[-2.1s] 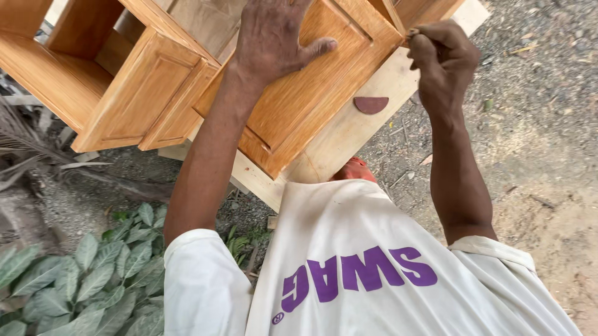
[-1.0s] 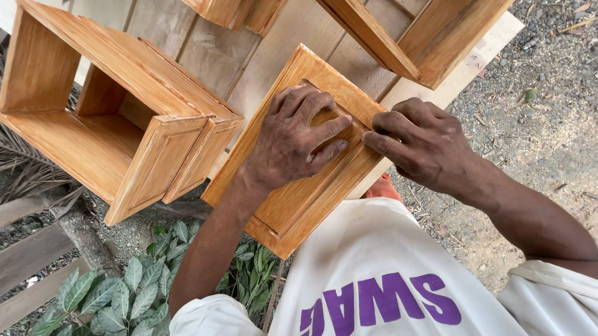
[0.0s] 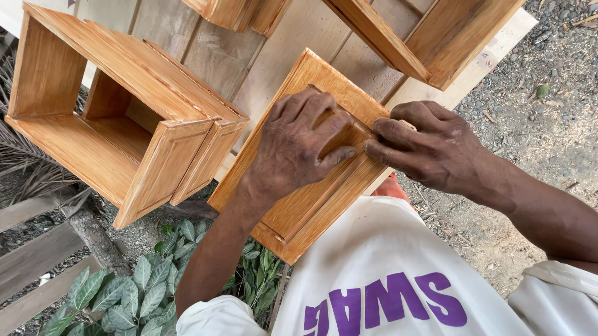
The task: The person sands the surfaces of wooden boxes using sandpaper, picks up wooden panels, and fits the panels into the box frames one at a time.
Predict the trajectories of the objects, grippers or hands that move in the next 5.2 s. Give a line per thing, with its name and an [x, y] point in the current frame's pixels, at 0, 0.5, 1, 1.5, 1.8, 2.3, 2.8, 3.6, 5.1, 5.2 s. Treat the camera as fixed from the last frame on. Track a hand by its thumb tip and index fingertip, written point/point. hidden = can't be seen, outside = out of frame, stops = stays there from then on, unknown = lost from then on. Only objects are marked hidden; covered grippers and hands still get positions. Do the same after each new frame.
wooden box with grooved panel: [305, 161] [306, 168] [304, 167] [304, 167] [330, 146] [344, 114] [347, 92] [340, 107] [341, 118] [344, 112]
small rolled sandpaper: [368, 145] [364, 158] [406, 156] [419, 92] [395, 89] [396, 88] [401, 85] [405, 94] [417, 82] [425, 81]
left hand: [353, 156]/[345, 119] [352, 156]/[338, 101] [259, 165]/[250, 156] [325, 146]/[318, 120] [372, 118]/[368, 75] [375, 117]/[361, 80] [370, 117]/[360, 88] [344, 85]/[336, 61] [364, 101]/[342, 74] [365, 111]/[343, 105]
right hand: [386, 160]/[369, 146] [386, 154]/[363, 155] [408, 162]/[413, 145] [422, 90]/[423, 92] [396, 87]/[405, 81] [398, 89]/[408, 81] [402, 87]/[411, 79] [408, 94]/[416, 86] [419, 86]/[427, 77] [425, 85]/[434, 76]

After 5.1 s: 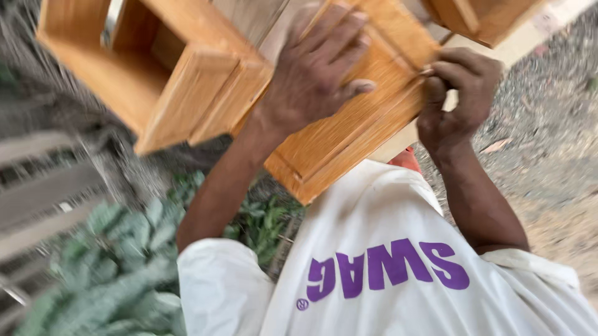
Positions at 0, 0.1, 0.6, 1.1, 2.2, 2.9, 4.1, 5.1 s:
wooden box with grooved panel: [341, 103] [345, 98] [342, 109] [340, 102] [351, 97] [348, 99] [329, 68] [305, 67]
small rolled sandpaper: [426, 72] [435, 72] [427, 76] [421, 83] [433, 82] [431, 76] [286, 129] [249, 102]
left hand: [367, 87]/[348, 56] [368, 99]/[346, 91] [346, 49]/[363, 27] [348, 61]/[361, 40] [368, 36]/[360, 3] [364, 24]/[365, 1] [245, 62]/[258, 48] [249, 53]/[262, 53]
right hand: [427, 76]/[437, 68] [434, 76]/[445, 68] [428, 79]/[437, 71] [419, 86]/[433, 78] [433, 85]/[444, 78] [431, 79]/[443, 72] [291, 133]/[289, 127] [255, 106]/[260, 111]

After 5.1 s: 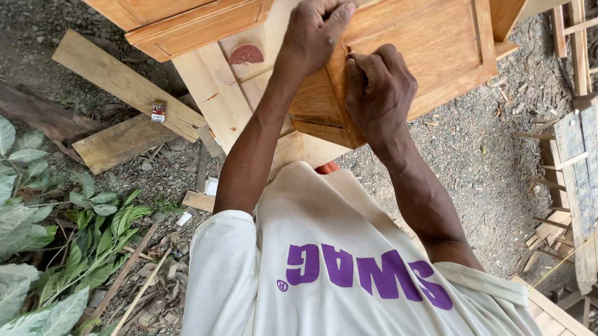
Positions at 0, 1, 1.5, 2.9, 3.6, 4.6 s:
wooden box with grooved panel: [402, 56] [405, 60] [409, 58] [420, 53] [415, 53] [415, 57]
small rolled sandpaper: [350, 55] [344, 47] [353, 56] [364, 88] [358, 74] [363, 86]
left hand: [353, 10]/[348, 19] [347, 2]/[350, 0] [349, 3]/outside [347, 9]/[350, 6] stops
right hand: [354, 63]/[360, 70] [345, 59]/[349, 51] [353, 61]/[357, 63] [366, 92]/[371, 99] [356, 79]/[365, 87] [362, 90]/[367, 96]

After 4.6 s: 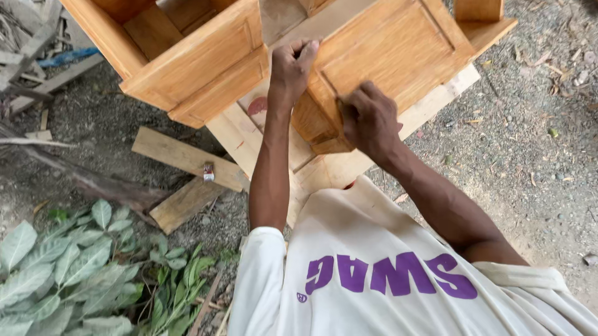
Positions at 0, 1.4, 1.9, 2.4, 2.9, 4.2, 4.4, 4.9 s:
wooden box with grooved panel: [388, 63] [385, 64] [391, 68] [383, 78] [378, 85] [364, 73] [363, 73] [368, 68]
small rolled sandpaper: [339, 99] [334, 100] [320, 75] [316, 72] [319, 85] [312, 95] [312, 104] [305, 77]
left hand: [315, 44]/[320, 41] [314, 46]/[317, 45] [313, 49]/[318, 45] [311, 46]/[317, 43] [307, 48]/[313, 42] [290, 51]/[294, 49] stops
right hand: [339, 103]/[345, 106] [333, 105]/[339, 106] [321, 87]/[328, 89] [318, 87]/[326, 87] [316, 94]/[325, 96] [314, 112]/[316, 102] [314, 115]/[317, 112] [299, 99]/[309, 92]

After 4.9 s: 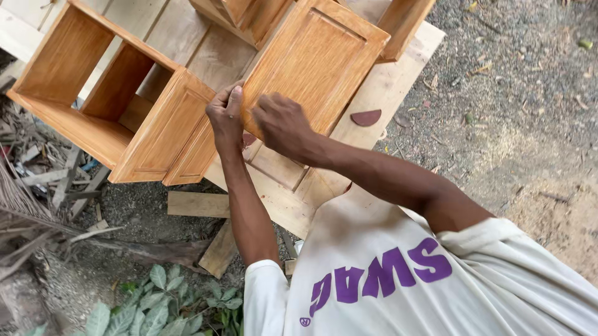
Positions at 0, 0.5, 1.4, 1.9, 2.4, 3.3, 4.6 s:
wooden box with grooved panel: [316, 71] [314, 71] [315, 74] [314, 76] [316, 79] [317, 76] [312, 105]
small rolled sandpaper: [252, 110] [252, 110] [264, 117] [251, 112] [243, 103] [248, 104] [345, 149]
left hand: [237, 92]/[242, 86] [237, 93]/[244, 88] [237, 92]/[243, 86] [238, 94]/[245, 88] [237, 94]/[243, 88] [240, 92]/[246, 86] [257, 113]/[246, 98]
right hand: [256, 130]/[261, 121] [259, 130]/[262, 123] [270, 130]/[270, 126] [259, 126]/[262, 123] [254, 127]/[255, 120] [258, 124]/[257, 119] [349, 155]/[348, 151]

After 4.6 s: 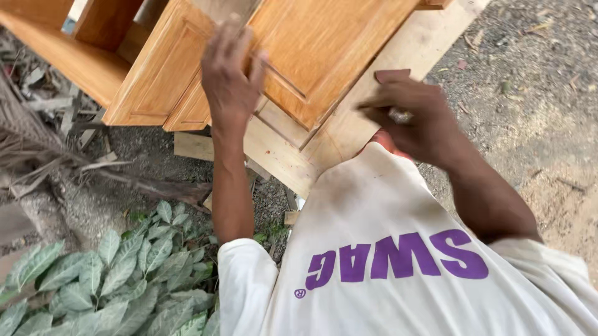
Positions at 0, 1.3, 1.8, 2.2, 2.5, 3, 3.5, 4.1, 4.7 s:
wooden box with grooved panel: [327, 47] [333, 47] [319, 51] [307, 53] [302, 55] [301, 82] [296, 83] [309, 23] [307, 29]
small rolled sandpaper: [361, 107] [439, 90] [447, 96] [455, 100] [459, 99] [427, 99] [405, 71] [402, 47] [402, 47]
half-round maroon sandpaper: [392, 76] [392, 76] [392, 76] [392, 76] [392, 76] [392, 76] [392, 76] [416, 61] [404, 92]
left hand: [258, 51]/[247, 30] [322, 130]/[313, 105] unknown
right hand: [365, 114]/[365, 110] [435, 91]/[437, 92] [441, 91]/[440, 90] [447, 93]/[446, 94] [449, 92]/[448, 91] [421, 97]/[418, 100] [396, 72]/[396, 70] [372, 85]/[367, 74] [367, 92]/[370, 90]

